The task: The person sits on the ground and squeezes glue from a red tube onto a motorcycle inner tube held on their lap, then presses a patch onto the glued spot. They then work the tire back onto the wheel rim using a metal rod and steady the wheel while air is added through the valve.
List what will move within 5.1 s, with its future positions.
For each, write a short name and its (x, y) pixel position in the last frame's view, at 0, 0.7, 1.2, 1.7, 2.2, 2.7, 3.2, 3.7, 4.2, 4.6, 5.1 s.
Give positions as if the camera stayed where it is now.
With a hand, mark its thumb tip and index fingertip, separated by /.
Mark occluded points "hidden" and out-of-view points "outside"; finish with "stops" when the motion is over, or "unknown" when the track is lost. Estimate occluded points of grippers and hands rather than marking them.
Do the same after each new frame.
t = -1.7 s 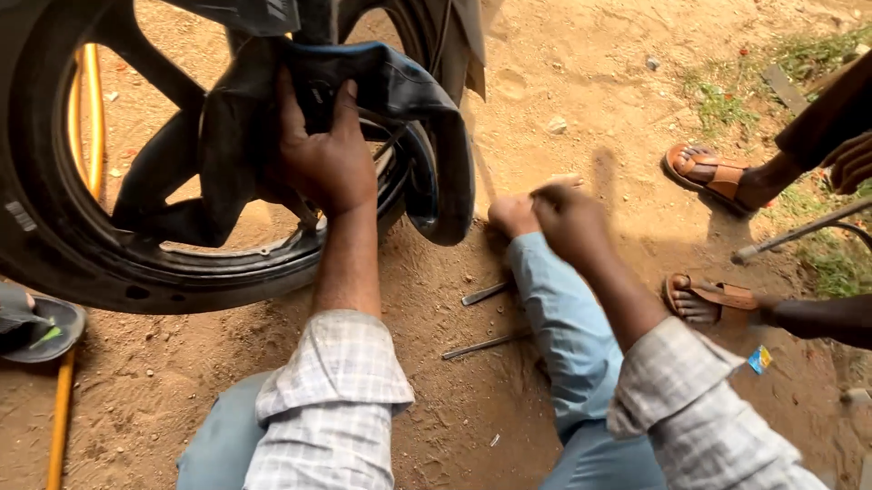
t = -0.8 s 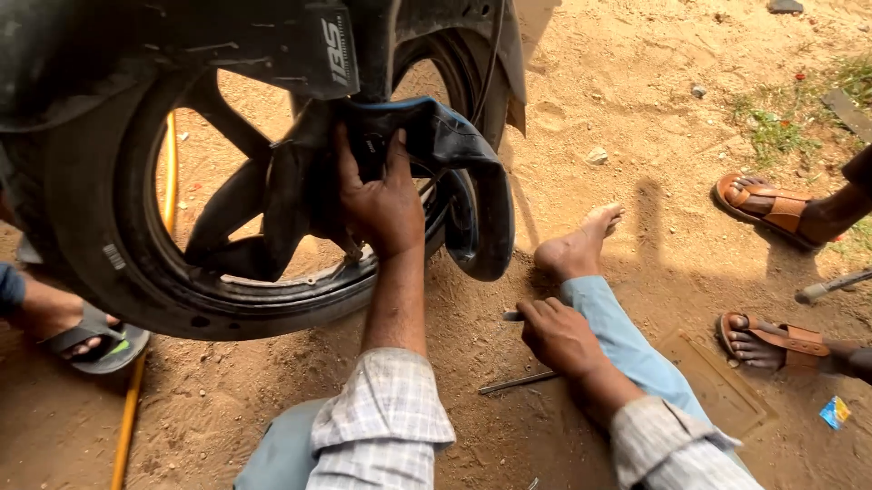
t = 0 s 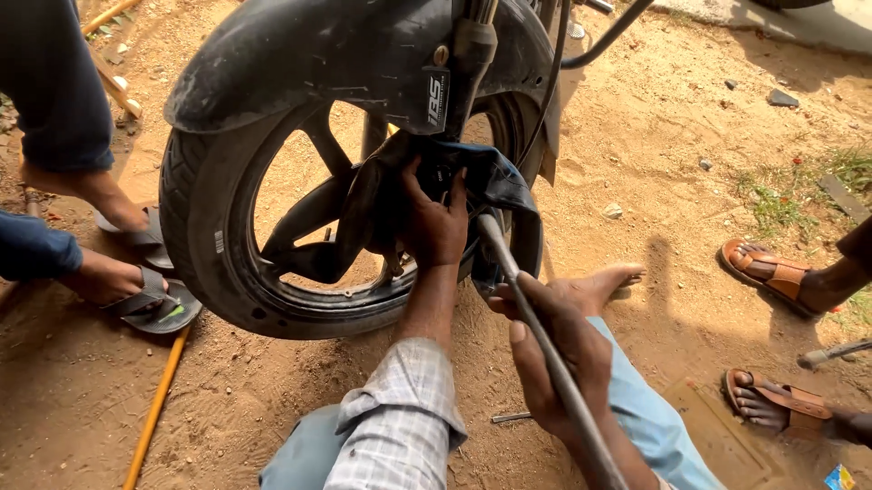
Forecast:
long steel tire lever: (556, 365) (472, 323) (441, 323) (463, 319) (466, 319) (475, 327) (470, 333) (482, 333) (466, 326) (480, 315) (472, 315)
right hand: (522, 322)/(527, 274) (439, 267)/(438, 233) (415, 261)/(408, 220) (433, 253)/(430, 218) (437, 255)/(437, 222) (442, 256)/(440, 229) (439, 261)/(436, 232) (446, 266)/(445, 236) (438, 255)/(434, 225) (441, 253)/(437, 217) (437, 255)/(431, 218)

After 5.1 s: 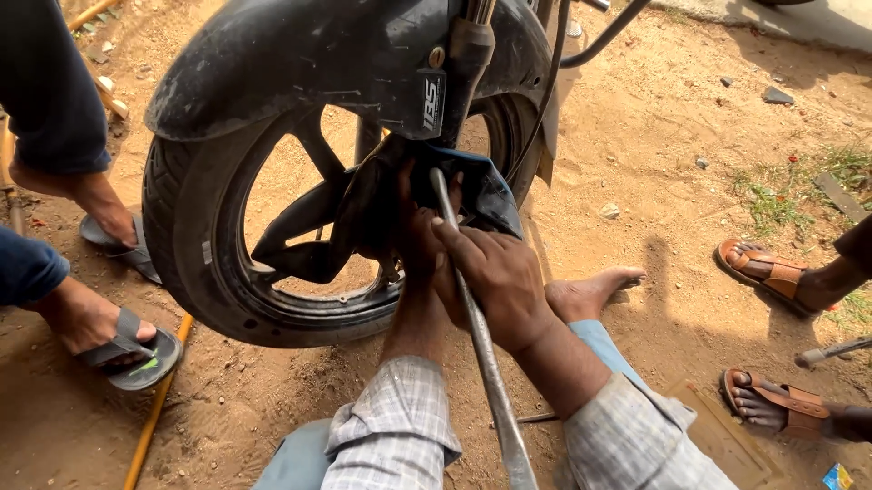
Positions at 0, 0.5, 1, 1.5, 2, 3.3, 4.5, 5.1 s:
black rubber inner tube: (426, 157) (428, 152) (434, 155) (431, 150) (426, 151) outside (336, 160) (332, 154)
long steel tire lever: (481, 333) (476, 330) (460, 346) (489, 333) (480, 330) (536, 420) hidden outside
thin metal rod with loop handle: (540, 418) (540, 418) (540, 418) (540, 418) (540, 418) (540, 418) (540, 418) (617, 403)
left hand: (462, 177)/(416, 154) (459, 235)/(436, 207) (468, 207)/(431, 178) (466, 179)/(421, 152) (462, 179)/(420, 151) unknown
right hand: (441, 265)/(434, 227) (434, 258)/(428, 219) (424, 263)/(423, 229) (443, 265)/(437, 228) (436, 256)/(429, 219) (532, 436)/(543, 431) unknown

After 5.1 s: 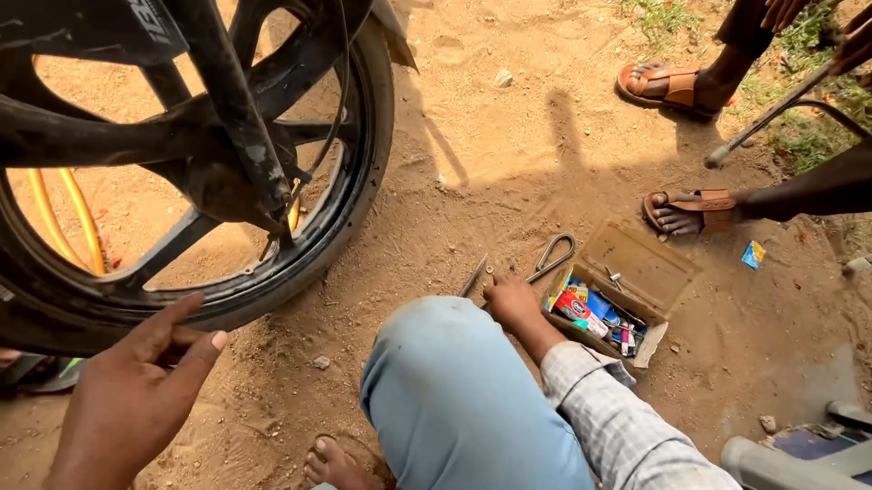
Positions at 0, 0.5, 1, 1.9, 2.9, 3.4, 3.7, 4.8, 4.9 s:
thin metal rod with loop handle: (534, 276) (466, 250) (298, 307) (301, 284) (251, 299) stops
motorcycle front wheel with black tire: (211, 170) (211, 170) (211, 170) (211, 170) (211, 170) (187, 217) (190, 206) (218, 205) (251, 194)
left hand: (215, 343)/(179, 309) (314, 345)/(290, 318) (308, 312)/(304, 323) (310, 302)/(307, 309) (185, 294)/(163, 308) (7, 303)/outside (23, 309)/outside outside outside
right hand: (489, 306)/(489, 301) (468, 263)/(470, 254) (209, 51)/(220, 72) (169, 26)/(160, 64) (180, 52)/(188, 91) (100, 340)/(103, 317) (56, 372)/(32, 346) (224, 385)/(232, 364) (193, 388)/(205, 370)

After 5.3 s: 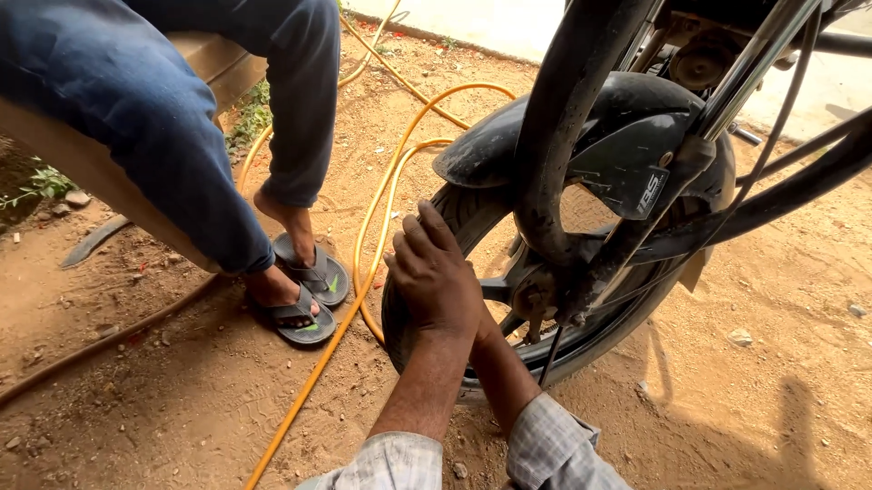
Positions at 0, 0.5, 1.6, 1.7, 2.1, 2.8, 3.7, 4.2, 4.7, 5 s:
left hand: (462, 259)/(418, 207) (447, 263)/(418, 211) (471, 273)/(411, 207) (451, 270)/(411, 210) (454, 269)/(411, 206) (446, 268)/(413, 207) (449, 272)/(416, 206) (452, 272)/(413, 206) (450, 256)/(419, 198) (458, 254)/(426, 194)
right hand: (431, 283)/(417, 267) (459, 414)/(460, 391) (410, 307)/(410, 283) (406, 300)/(405, 263) (451, 402)/(454, 385) (441, 400)/(445, 386) (436, 386)/(438, 378) (412, 321)/(404, 310) (437, 403)/(442, 391) (396, 338)/(404, 325)

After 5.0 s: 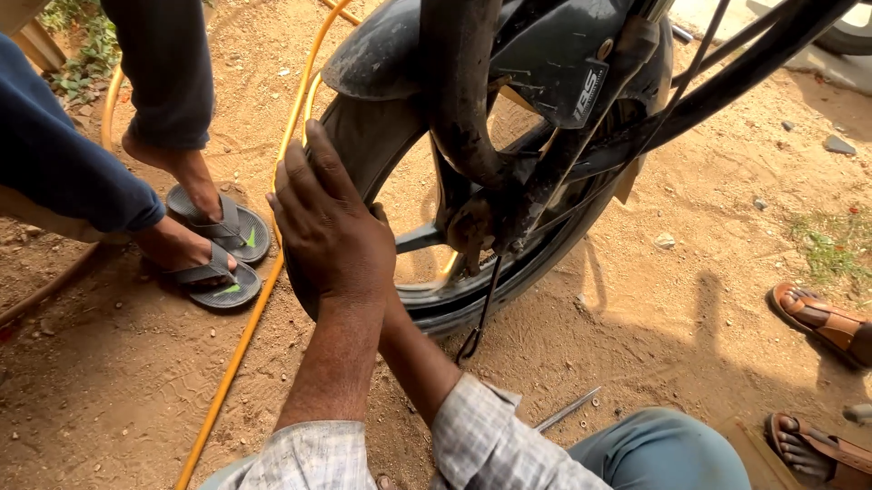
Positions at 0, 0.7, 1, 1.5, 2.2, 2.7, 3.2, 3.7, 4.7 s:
left hand: (373, 202)/(311, 130) (363, 208)/(312, 136) (362, 210)/(310, 139) (360, 207)/(308, 136) (391, 201)/(316, 126) (376, 224)/(307, 143) (375, 226)/(315, 141) (378, 227)/(311, 143) (366, 219)/(312, 143)
right hand: (321, 306)/(330, 289) (380, 356)/(384, 338) (353, 263)/(337, 262) (357, 343)/(354, 327) (359, 357)/(364, 347) (322, 251)/(319, 203) (405, 364)/(407, 338) (353, 298)/(341, 293) (404, 368)/(409, 348)

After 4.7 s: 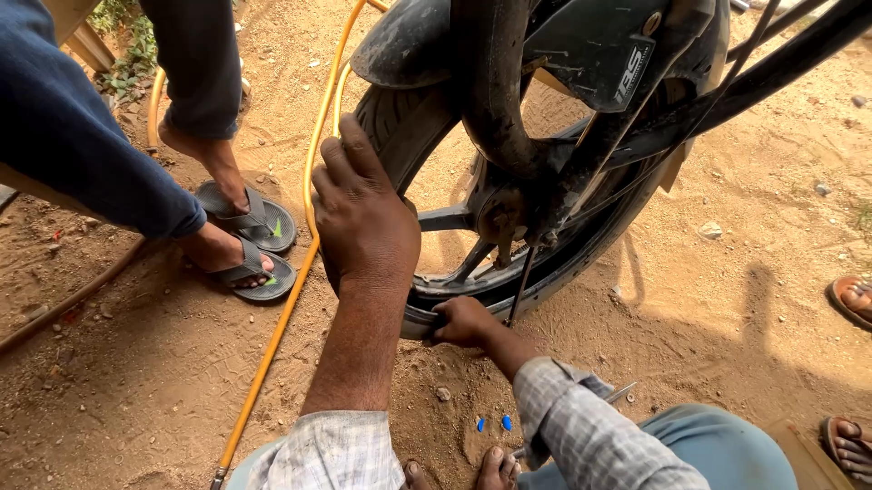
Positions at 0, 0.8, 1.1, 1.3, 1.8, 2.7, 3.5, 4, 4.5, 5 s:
motorcycle front wheel with black tire: (499, 210) (501, 207) (502, 211) (500, 207) (504, 209) (503, 214) (506, 214) (507, 215) (513, 216) (512, 225)
left hand: (393, 198)/(340, 117) (407, 207)/(343, 118) (405, 209)/(346, 120) (405, 209)/(343, 119) (411, 211)/(352, 123) (405, 211)/(349, 124) (410, 212)/(354, 125) (409, 210)/(357, 126) (409, 198)/(368, 125) (406, 216)/(372, 131)
right hand: (427, 351)/(432, 331) (412, 335)/(419, 322) (390, 332)/(390, 315) (370, 270)/(359, 251) (438, 345)/(439, 324) (387, 331)/(389, 304) (370, 315)/(367, 289) (427, 348)/(429, 330) (377, 267)/(372, 249) (429, 350)/(431, 333)

